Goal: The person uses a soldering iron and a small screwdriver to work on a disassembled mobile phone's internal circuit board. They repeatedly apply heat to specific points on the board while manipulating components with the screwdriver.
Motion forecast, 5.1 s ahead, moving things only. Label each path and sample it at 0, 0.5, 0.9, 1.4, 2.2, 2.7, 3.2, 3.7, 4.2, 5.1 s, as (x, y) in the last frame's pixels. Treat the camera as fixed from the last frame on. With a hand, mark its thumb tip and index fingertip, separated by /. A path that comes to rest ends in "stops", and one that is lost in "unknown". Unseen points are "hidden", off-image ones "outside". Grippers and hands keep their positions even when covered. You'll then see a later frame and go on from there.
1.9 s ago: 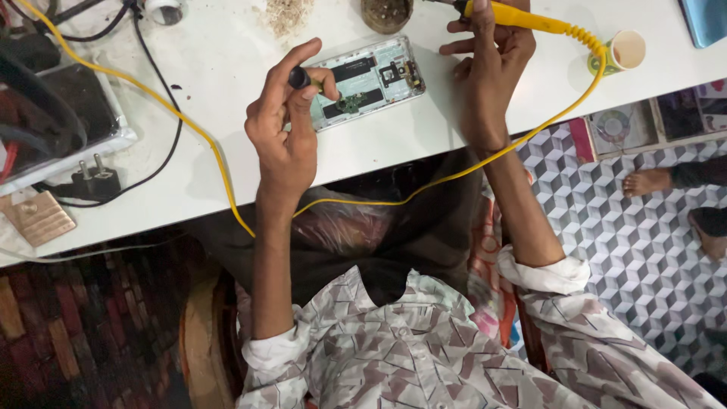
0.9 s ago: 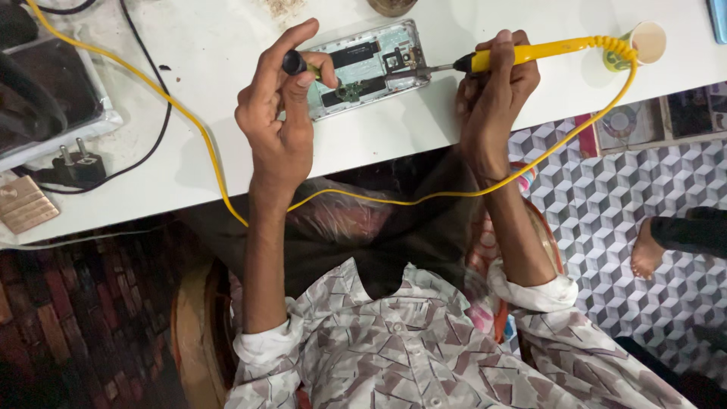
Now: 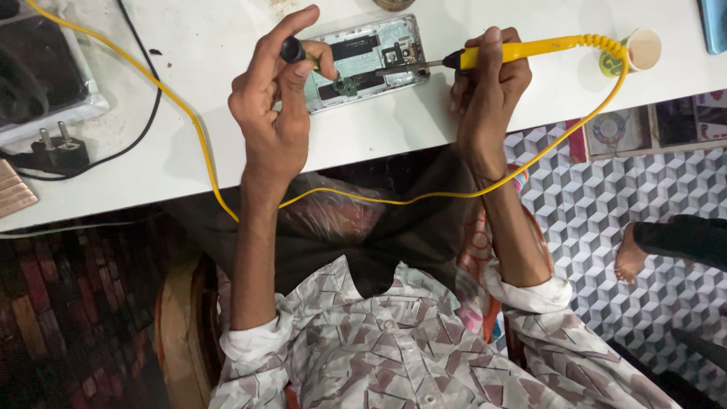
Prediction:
yellow soldering iron: (474, 57) (474, 56) (471, 59) (475, 50) (473, 48) (478, 47) (485, 23) outside (482, 11) outside
small screwdriver with black cap: (308, 57) (306, 55) (307, 54) (308, 52) (311, 45) (318, 37) (329, 35) (333, 41) (334, 48) (324, 44)
left hand: (305, 55)/(307, 21) (303, 53)/(306, 16) (302, 49)/(306, 11) (301, 49)/(310, 8) (302, 40)/outside (311, 31)/outside (318, 32)/outside (326, 38)/outside (325, 47)/(338, 0) (316, 36)/outside
right hand: (499, 33)/(473, 54) (495, 30)/(473, 54) (493, 32)/(470, 55) (503, 24)/(478, 49) (496, 24)/(474, 45) (496, 19)/(478, 41) (453, 3)/(467, 24) outside/(462, 4) outside/(458, 22) outside

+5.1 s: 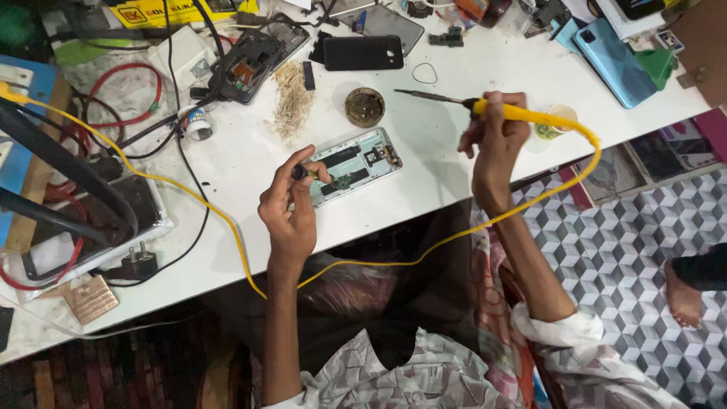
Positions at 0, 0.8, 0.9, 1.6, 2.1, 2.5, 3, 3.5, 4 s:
yellow soldering iron: (484, 107) (429, 116) (430, 115) (451, 155) (435, 171) (435, 170) (434, 170) (407, 179) (384, 154)
small screwdriver with black cap: (311, 175) (310, 178) (309, 179) (314, 189) stops
left hand: (305, 171)/(308, 147) (305, 174)/(308, 151) (305, 177)/(307, 154) (308, 187)/(311, 162) (309, 190)/(312, 165) (309, 190)/(312, 166) (311, 189)/(311, 165) (309, 191)/(312, 167) (309, 192)/(315, 169)
right hand: (496, 95)/(487, 103) (434, 112)/(426, 108) (437, 111)/(428, 109) (467, 139)/(452, 154) (450, 149)/(441, 166) (449, 148)/(440, 167) (448, 149)/(441, 169) (415, 154)/(414, 176) (365, 141)/(384, 166)

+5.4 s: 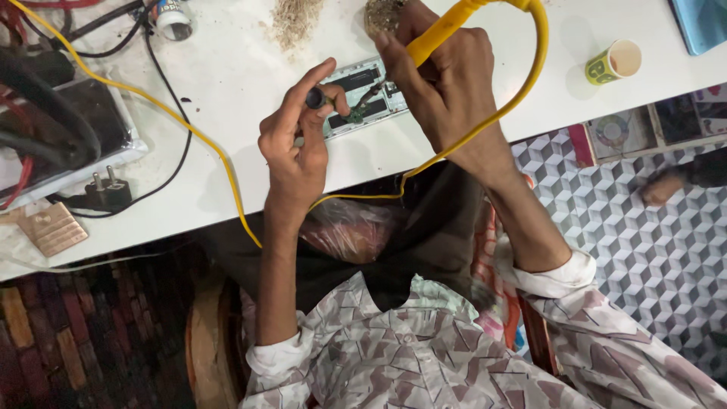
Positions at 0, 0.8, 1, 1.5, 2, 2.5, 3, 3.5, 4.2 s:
yellow soldering iron: (418, 51) (432, 49) (419, 55) (411, 76) (515, 21) (479, 21) (505, 54) (483, 92) (479, 95)
left hand: (320, 95)/(327, 59) (318, 93)/(325, 56) (316, 93)/(326, 61) (314, 91)/(320, 58) (315, 97)/(320, 61) (314, 96)/(318, 58) (313, 87)/(316, 48) (320, 90)/(318, 53) (322, 89)/(320, 54)
right hand: (385, 32)/(408, 69) (402, 43)/(403, 27) (387, 36)/(405, 47) (386, 60)/(403, 73) (544, 5)/(524, 19) (493, 7)/(484, 19) (542, 46)/(505, 46) (512, 73)/(482, 88) (512, 76)/(480, 91)

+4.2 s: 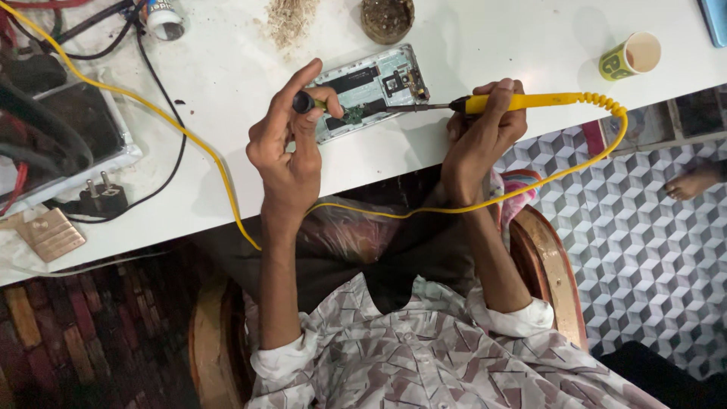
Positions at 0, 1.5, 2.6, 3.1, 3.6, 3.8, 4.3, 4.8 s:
yellow soldering iron: (479, 103) (446, 64) (506, 65) (506, 66) (512, 68) (514, 77) (488, 101) (480, 107)
small screwdriver with black cap: (317, 106) (311, 102) (327, 92) (326, 93) (328, 82) (327, 90) (329, 96) (326, 102)
left hand: (314, 101)/(313, 65) (308, 98)/(307, 58) (323, 91)/(324, 45) (321, 97)/(321, 51) (318, 84)/(323, 38) (316, 92)/(322, 44) (317, 99)/(324, 52) (317, 103)/(320, 63)
right hand: (514, 84)/(482, 98) (423, 44)/(432, 72) (517, 62)/(505, 47) (517, 63)/(496, 55) (524, 65)/(508, 58) (532, 69)/(508, 72) (504, 88)/(483, 100) (502, 92)/(475, 104)

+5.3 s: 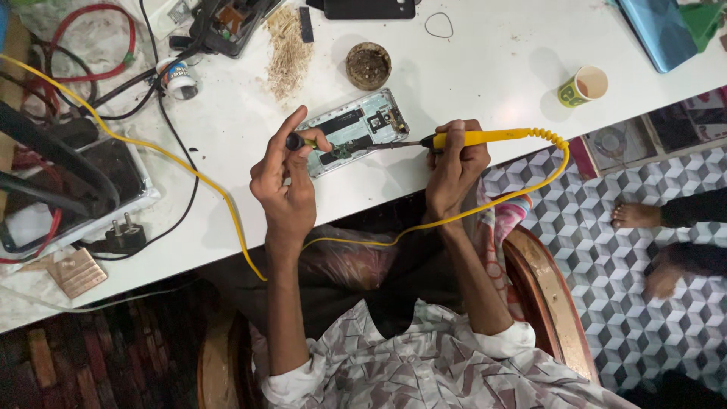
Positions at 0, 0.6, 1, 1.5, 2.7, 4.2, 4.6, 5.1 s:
yellow soldering iron: (445, 140) (440, 146) (430, 144) (458, 68) (451, 134) (416, 133) (401, 124) (390, 129)
right hand: (460, 122)/(441, 135) (454, 126)/(438, 140) (436, 126)/(428, 142) (460, 54)/(451, 62) (468, 114)/(451, 130) (403, 111)/(409, 135) (377, 107)/(399, 136) (367, 113)/(384, 132)

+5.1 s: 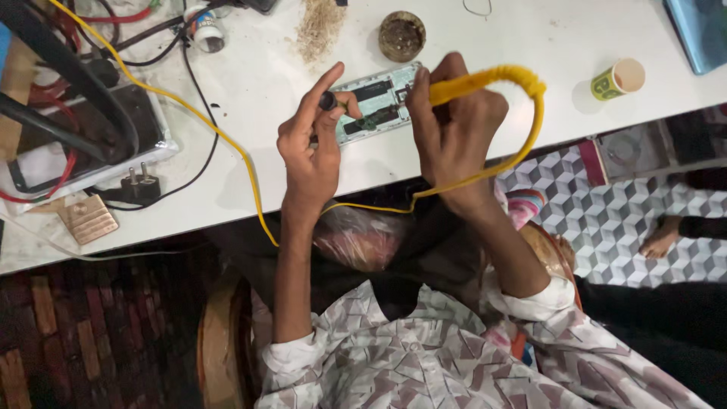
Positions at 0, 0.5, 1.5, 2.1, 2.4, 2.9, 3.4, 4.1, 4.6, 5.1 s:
yellow soldering iron: (436, 93) (444, 90) (442, 85) (443, 93) (453, 95) (501, 53) (494, 57) (494, 110) (481, 117) (479, 118)
right hand: (416, 73)/(428, 96) (427, 68)/(435, 97) (421, 63)/(438, 99) (420, 84)/(413, 59) (463, 65)/(457, 88) (514, 42)/(498, 48) (495, 53)/(491, 51) (516, 91)/(492, 105) (504, 99)/(480, 114) (502, 100)/(479, 113)

